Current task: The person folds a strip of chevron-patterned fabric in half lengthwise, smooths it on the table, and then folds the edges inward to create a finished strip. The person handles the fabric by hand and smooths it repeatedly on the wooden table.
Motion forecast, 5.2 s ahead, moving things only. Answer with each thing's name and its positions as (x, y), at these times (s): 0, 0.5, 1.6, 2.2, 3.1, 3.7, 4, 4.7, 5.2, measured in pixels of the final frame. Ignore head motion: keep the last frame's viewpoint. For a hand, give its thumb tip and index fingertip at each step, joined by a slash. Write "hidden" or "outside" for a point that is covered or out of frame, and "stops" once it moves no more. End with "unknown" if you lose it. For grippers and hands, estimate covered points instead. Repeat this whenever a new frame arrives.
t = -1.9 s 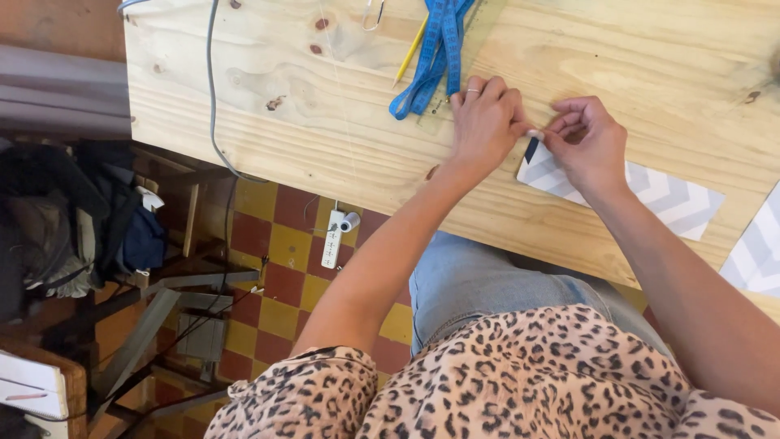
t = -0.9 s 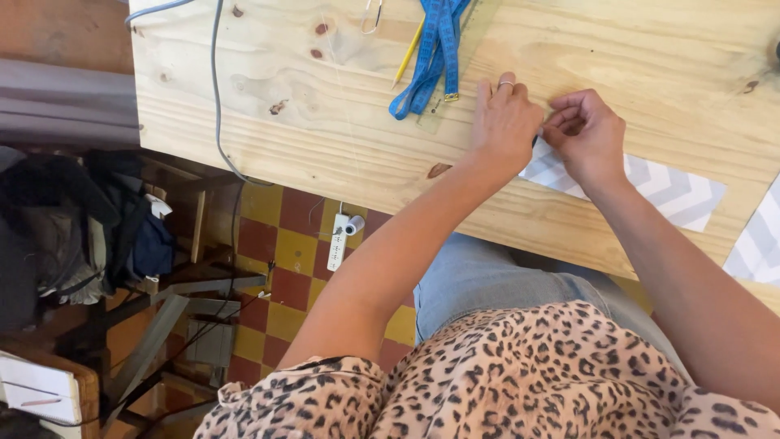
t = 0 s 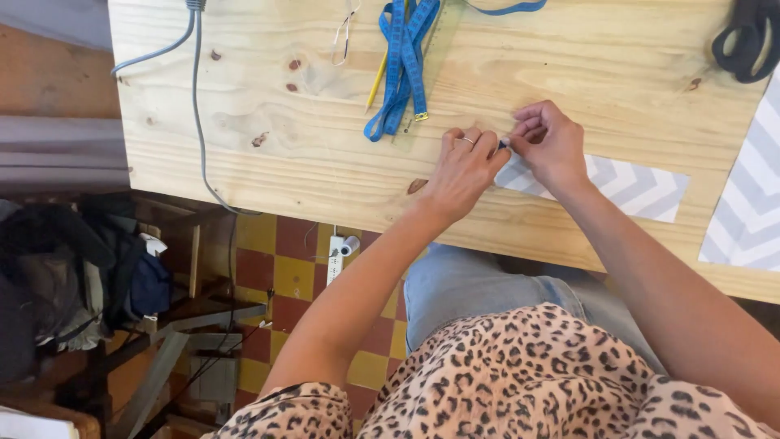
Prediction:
left hand: (490, 167)/(501, 153) (500, 168)/(503, 161) (602, 222)/(612, 222) (645, 200)/(671, 191) (642, 207)/(673, 199) (647, 209)/(678, 201) (634, 204)/(670, 198) stops
right hand: (512, 141)/(517, 119) (514, 140)/(519, 119) (673, 211)/(676, 210) (681, 210)/(681, 206) (672, 218)/(673, 215) (671, 219)/(672, 219) (680, 231)/(681, 217) (676, 220)/(681, 219) (675, 220)/(675, 223)

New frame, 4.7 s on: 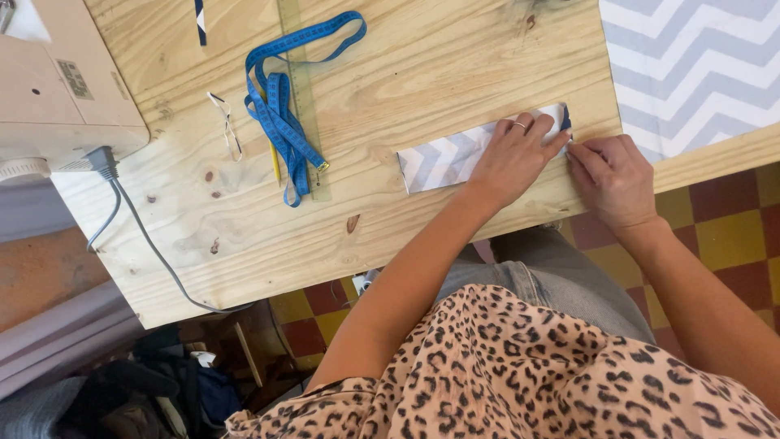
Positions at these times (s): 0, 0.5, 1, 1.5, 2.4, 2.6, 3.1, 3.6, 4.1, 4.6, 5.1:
left hand: (536, 150)/(563, 131) (535, 150)/(565, 130) (539, 158)/(559, 134) (595, 202)/(602, 155) (588, 215)/(582, 135) (589, 213)/(574, 131) (587, 209)/(572, 126) (573, 207)/(566, 139) (575, 204)/(563, 141) stops
right hand: (573, 148)/(574, 145) (572, 147)/(573, 150) (569, 167)/(566, 150) (577, 186)/(571, 150) (564, 194)/(569, 160) (563, 194)/(567, 159) (567, 192)/(567, 153) (582, 176)/(567, 148) (572, 124)/(578, 123) (567, 102)/(576, 103) (565, 108)/(579, 111)

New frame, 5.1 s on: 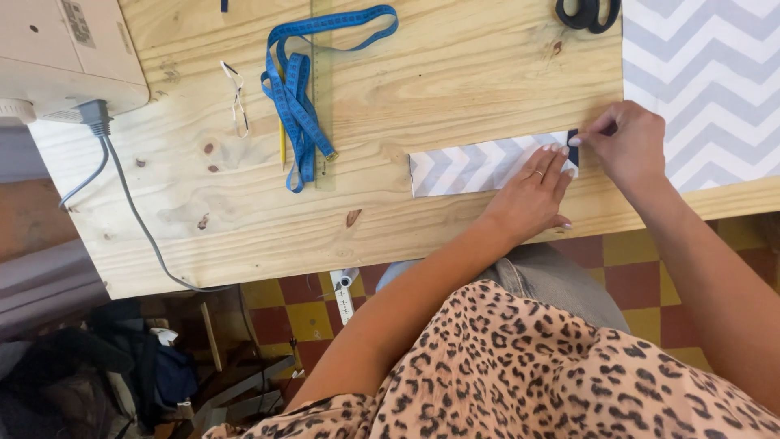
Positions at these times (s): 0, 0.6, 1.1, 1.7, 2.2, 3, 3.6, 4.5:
left hand: (570, 225)/(571, 167) (570, 227)/(569, 171) (425, 191)/(401, 189) (405, 199)/(411, 197) (402, 205)/(409, 202) (410, 222)/(407, 208) (416, 222)/(417, 208) (420, 211)/(416, 198)
right hand: (577, 137)/(591, 141) (574, 131)/(593, 135) (508, 148)/(515, 150) (418, 169)/(420, 161) (419, 162)/(420, 152) (417, 166)/(424, 151) (423, 166)/(437, 154) (416, 157)/(432, 149)

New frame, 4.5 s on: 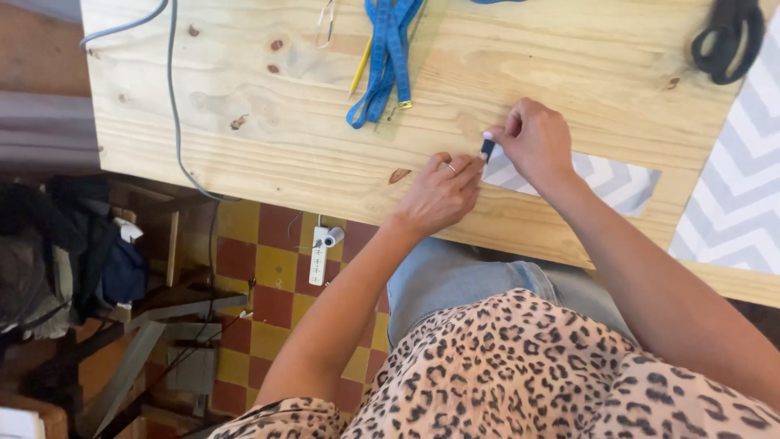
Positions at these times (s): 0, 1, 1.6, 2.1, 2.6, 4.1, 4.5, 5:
chevron-patterned fabric strip: (575, 177) (566, 175) (569, 176) (569, 181) (569, 180) (563, 184) (558, 186) (560, 190)
left hand: (482, 189)/(482, 175) (485, 154)/(482, 133) (478, 153)/(494, 152) (489, 163)/(497, 160) (501, 152)/(496, 149) (482, 154)/(485, 155) (474, 153)/(483, 155) (480, 169)/(475, 177)
right hand: (490, 134)/(511, 132) (658, 190)/(670, 170) (647, 196)/(652, 186) (654, 201)/(646, 190) (657, 195)/(650, 186) (647, 197)/(650, 189) (647, 200)/(647, 194) (640, 213)/(629, 204)

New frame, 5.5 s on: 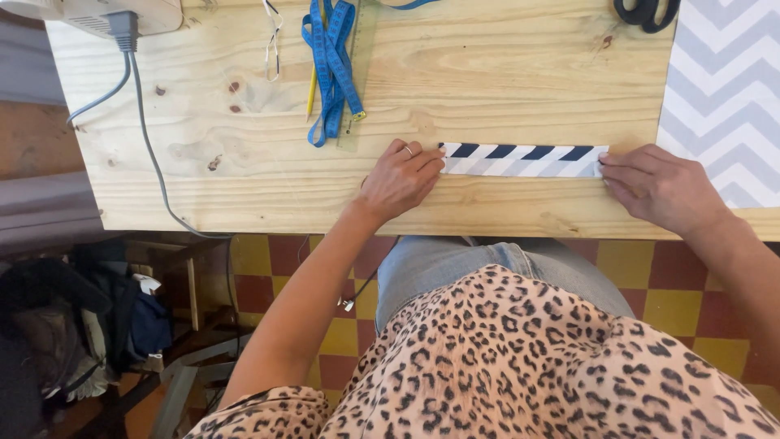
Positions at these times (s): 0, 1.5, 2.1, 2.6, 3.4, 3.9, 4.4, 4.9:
left hand: (439, 168)/(440, 166) (446, 149)/(447, 144) (440, 149)/(438, 152) (436, 147)/(436, 150) (441, 138)/(435, 143) (436, 133)/(446, 137) (442, 154)/(442, 157) (439, 162)/(439, 165)
right hand: (604, 177)/(604, 168) (609, 156)/(612, 146) (606, 153)/(617, 157) (614, 154)/(616, 152) (611, 143)/(616, 151) (614, 147)/(622, 137) (599, 173)/(600, 161) (598, 174)/(603, 168)

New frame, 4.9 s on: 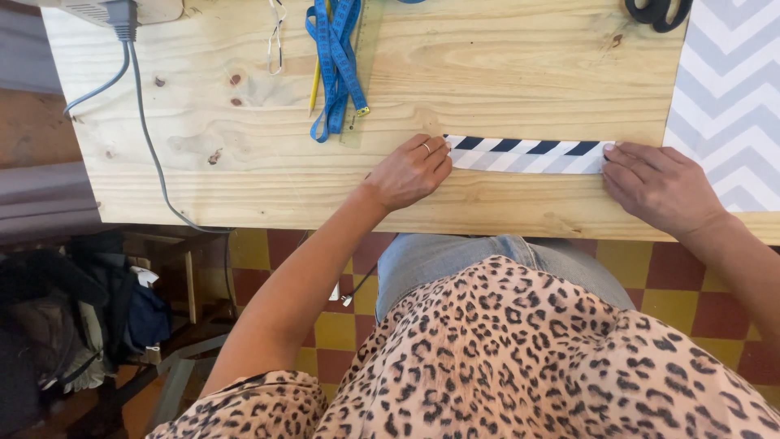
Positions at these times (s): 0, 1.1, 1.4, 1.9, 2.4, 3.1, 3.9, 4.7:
left hand: (443, 157)/(443, 160) (446, 150)/(451, 152) (448, 159)/(449, 153) (445, 158)/(443, 162) (439, 153)/(444, 159) (445, 149)/(454, 147) (438, 123)/(453, 129) (449, 138)/(455, 129)
right hand: (604, 173)/(608, 166) (621, 165)/(614, 155) (624, 163)/(617, 152) (610, 176)/(610, 162) (605, 172)/(610, 166) (613, 156)/(612, 149) (622, 130)/(616, 125) (626, 149)/(611, 137)

